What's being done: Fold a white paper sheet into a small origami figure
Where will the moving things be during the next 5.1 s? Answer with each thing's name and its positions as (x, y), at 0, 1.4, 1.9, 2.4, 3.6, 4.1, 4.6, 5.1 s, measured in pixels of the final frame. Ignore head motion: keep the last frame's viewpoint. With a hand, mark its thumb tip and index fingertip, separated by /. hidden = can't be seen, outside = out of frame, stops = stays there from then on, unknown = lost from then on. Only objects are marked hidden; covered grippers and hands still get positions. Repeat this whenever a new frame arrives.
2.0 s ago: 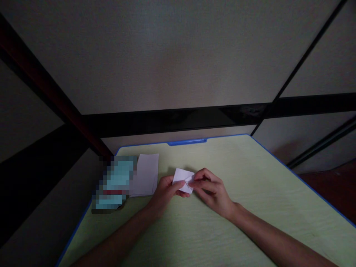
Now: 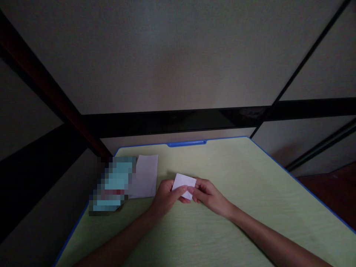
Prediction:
folded white origami paper: (184, 185) (185, 189) (187, 190) (184, 188) (186, 196) (182, 187) (182, 185) (185, 182)
left hand: (190, 187)/(192, 190) (192, 200)/(192, 196) (191, 192)/(192, 197) (190, 189)/(192, 197) (192, 196)/(198, 206) (189, 190)/(188, 198) (190, 186)/(189, 193) (190, 188)/(188, 200)
right hand: (188, 188)/(191, 196) (188, 193)/(189, 204) (188, 193)/(187, 206) (190, 191)/(182, 200) (192, 199)/(188, 208) (185, 196)/(186, 208) (188, 189)/(187, 205) (190, 186)/(193, 204)

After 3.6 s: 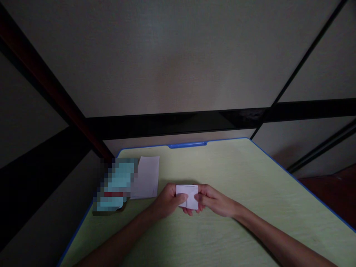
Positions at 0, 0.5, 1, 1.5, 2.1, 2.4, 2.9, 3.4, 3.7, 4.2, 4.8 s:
folded white origami paper: (187, 197) (183, 188) (183, 185) (186, 183) (188, 184) (185, 186) (184, 191) (185, 187) (187, 188) (187, 189) (189, 191)
left hand: (193, 197)/(199, 206) (190, 191)/(189, 198) (191, 186)/(190, 193) (191, 189)/(189, 201) (185, 186)/(183, 197) (187, 182)/(187, 188) (188, 187)/(186, 195) (188, 185)/(187, 191) (190, 188)/(189, 193) (188, 187)/(188, 192) (190, 188)/(188, 196)
right hand: (193, 199)/(189, 208) (186, 196)/(187, 208) (189, 190)/(188, 205) (190, 187)/(194, 205) (191, 189)/(195, 195) (188, 190)/(194, 191) (193, 193)/(190, 189) (193, 188)/(191, 190) (194, 184)/(194, 188) stops

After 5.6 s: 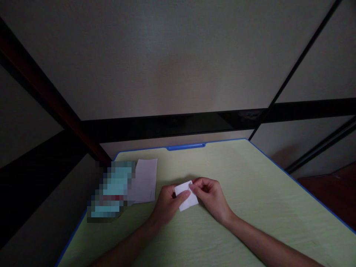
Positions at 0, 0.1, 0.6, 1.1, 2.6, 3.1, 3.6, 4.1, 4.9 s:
left hand: (190, 192)/(188, 200) (190, 193)/(188, 200) (190, 193)/(187, 200) (189, 192)/(188, 195) (188, 194)/(187, 199) (189, 192)/(188, 201) (188, 191)/(187, 199) (188, 194)/(187, 201) (188, 190)/(187, 191)
right hand: (190, 186)/(193, 193) (190, 185)/(193, 192) (190, 185)/(193, 191) (187, 190)/(192, 193) (189, 193)/(193, 207) (189, 191)/(187, 205) (188, 192)/(191, 209) (190, 194)/(197, 207) (190, 191)/(194, 187)

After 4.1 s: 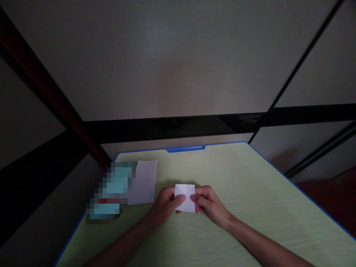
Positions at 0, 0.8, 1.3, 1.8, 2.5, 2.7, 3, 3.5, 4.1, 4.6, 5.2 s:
left hand: (188, 196)/(186, 203) (188, 192)/(187, 193) (187, 194)/(186, 201) (187, 195)/(186, 201) (187, 196)/(186, 204) (187, 194)/(185, 202) (187, 194)/(185, 204) (188, 197)/(187, 205) (190, 198)/(188, 211) (186, 193)/(187, 203) (189, 200)/(188, 207)
right hand: (189, 196)/(197, 209) (190, 193)/(193, 189) (191, 192)/(187, 192) (192, 197)/(187, 198) (192, 201)/(191, 204) (192, 191)/(194, 196) (188, 195)/(193, 207) (188, 195)/(193, 206) (188, 201)/(192, 218) (190, 195)/(194, 209) (191, 195)/(196, 209)

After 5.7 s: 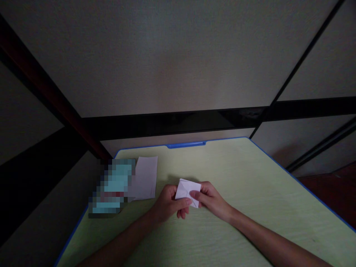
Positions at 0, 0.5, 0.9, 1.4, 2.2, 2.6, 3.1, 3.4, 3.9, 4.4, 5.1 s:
folded white origami paper: (188, 193) (188, 200) (188, 190) (182, 190) (189, 195) (190, 196) (190, 197) (190, 197) (189, 197) (186, 196) (189, 205)
left hand: (193, 201)/(189, 209) (193, 195)/(193, 208) (187, 187)/(188, 190) (184, 185)/(183, 188) (188, 189)/(186, 197) (189, 192)/(188, 199) (190, 192)/(188, 200) (191, 191)/(189, 201) (193, 192)/(191, 200) (191, 191)/(188, 198) (194, 202)/(185, 208)
right hand: (189, 193)/(189, 207) (191, 199)/(191, 215) (191, 183)/(194, 194) (190, 190)/(196, 185) (191, 185)/(194, 188) (190, 185)/(194, 188) (191, 184)/(195, 190) (190, 184)/(194, 190) (191, 185)/(195, 190) (190, 191)/(195, 197) (187, 195)/(194, 205)

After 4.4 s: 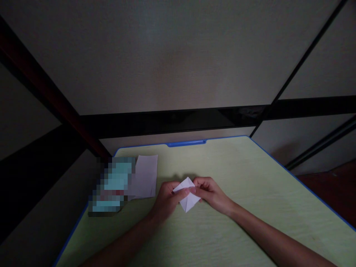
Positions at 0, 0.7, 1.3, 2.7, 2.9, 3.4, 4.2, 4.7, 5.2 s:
folded white origami paper: (187, 194) (190, 203) (193, 201) (184, 186) (184, 186) (184, 187) (183, 189) (182, 189) (181, 187)
left hand: (191, 190)/(189, 197) (195, 201)/(186, 207) (197, 200)/(192, 206) (188, 187)/(190, 187) (188, 187)/(191, 186) (187, 189)/(191, 187) (188, 188)/(189, 191) (189, 188)/(188, 192) (187, 185)/(187, 192)
right hand: (191, 189)/(195, 196) (187, 194)/(194, 204) (191, 185)/(195, 201) (193, 186)/(191, 185) (193, 187)/(191, 189) (195, 190)/(191, 194) (198, 192)/(189, 192) (197, 192)/(190, 195) (190, 186)/(194, 191)

